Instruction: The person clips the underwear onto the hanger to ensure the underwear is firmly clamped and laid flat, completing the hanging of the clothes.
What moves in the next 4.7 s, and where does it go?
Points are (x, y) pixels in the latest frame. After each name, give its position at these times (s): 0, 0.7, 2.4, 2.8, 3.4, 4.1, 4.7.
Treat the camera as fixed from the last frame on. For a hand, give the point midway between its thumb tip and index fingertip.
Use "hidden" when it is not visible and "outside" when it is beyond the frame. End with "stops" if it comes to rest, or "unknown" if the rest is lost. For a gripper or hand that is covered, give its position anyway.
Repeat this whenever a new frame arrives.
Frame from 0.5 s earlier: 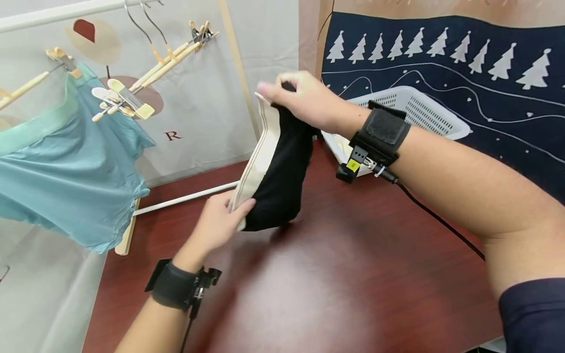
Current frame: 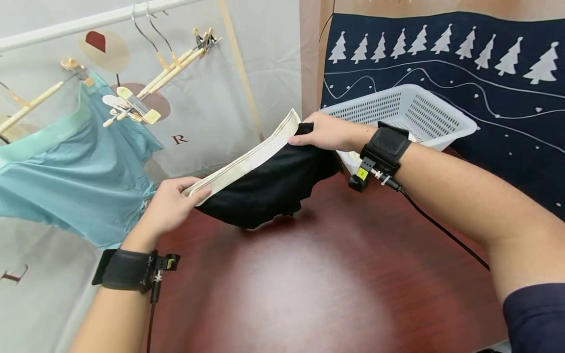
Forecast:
black underwear with cream waistband: (265, 184) (255, 154) (282, 216) stops
wooden clip hanger: (164, 75) (164, 75) (164, 75) (164, 75) (163, 76) (167, 70) (110, 48)
left hand: (211, 188) (200, 153) (256, 234) (249, 233) (119, 83) (154, 80) (93, 67)
right hand: (299, 143) (301, 129) (318, 213) (323, 213) (323, 214) unknown

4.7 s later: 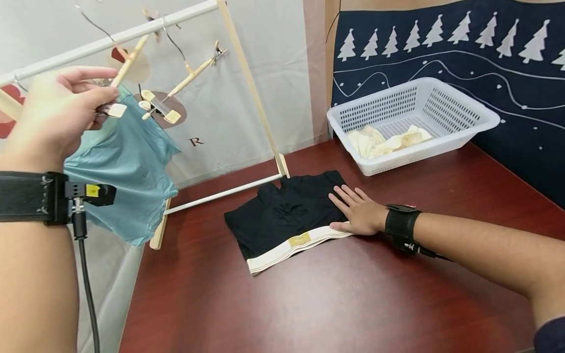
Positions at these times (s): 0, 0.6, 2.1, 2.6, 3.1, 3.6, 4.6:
black underwear with cream waistband: (288, 216) (288, 216) (288, 216) (288, 216) (288, 216) (288, 216) (282, 202)
wooden clip hanger: (129, 61) (124, 133) (303, 223) (310, 246) (313, 250) (316, 251) (312, 259)
left hand: (114, 80) (113, 160) (280, 242) (290, 267) (304, 282) (312, 254) (354, 226)

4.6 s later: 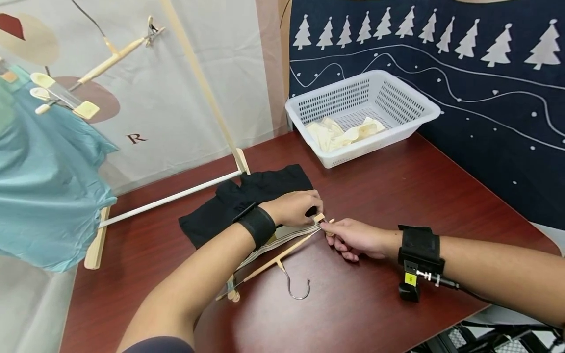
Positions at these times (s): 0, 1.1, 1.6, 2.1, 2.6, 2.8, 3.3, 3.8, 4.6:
black underwear with cream waistband: (243, 203) (242, 197) (244, 194) (245, 193) (244, 192) (243, 191) (246, 215) (246, 215) (231, 220)
left hand: (319, 221) (315, 212) (316, 211) (316, 212) (316, 208) (315, 209) (294, 199) (210, 249) (209, 280)
right hand: (328, 238) (326, 240) (326, 236) (326, 235) (325, 231) (323, 231) (325, 228) (257, 263) (231, 277)

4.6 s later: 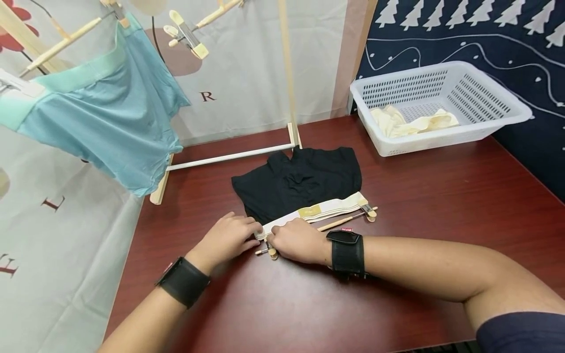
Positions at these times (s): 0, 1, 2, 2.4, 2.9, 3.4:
left hand: (259, 241) (255, 238) (256, 234) (256, 236) (273, 234) (276, 233)
right hand: (280, 242) (273, 243) (269, 236) (270, 236) (284, 97) (284, 66)

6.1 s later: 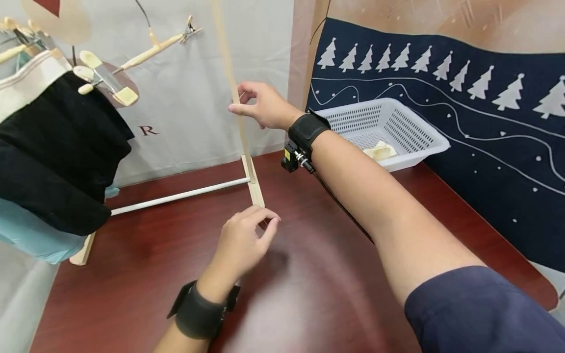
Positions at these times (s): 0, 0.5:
cream underwear: (380, 151) (338, 154)
left hand: (277, 221) (260, 225)
right hand: (232, 104) (340, 152)

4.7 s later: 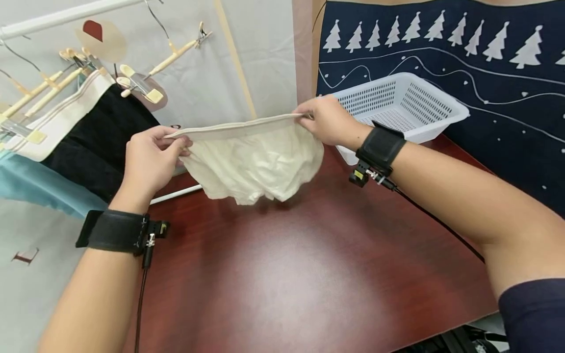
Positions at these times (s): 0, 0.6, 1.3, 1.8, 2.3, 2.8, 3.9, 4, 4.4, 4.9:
cream underwear: (252, 160) (274, 200) (278, 215) stops
wooden clip hanger: (176, 56) (176, 56) (176, 56) (176, 56) (176, 56) (176, 56) (119, 84) (131, 105) (192, 169) (255, 197)
left hand: (186, 136) (229, 240) (267, 221) unknown
right hand: (295, 120) (328, 206) (300, 205) unknown

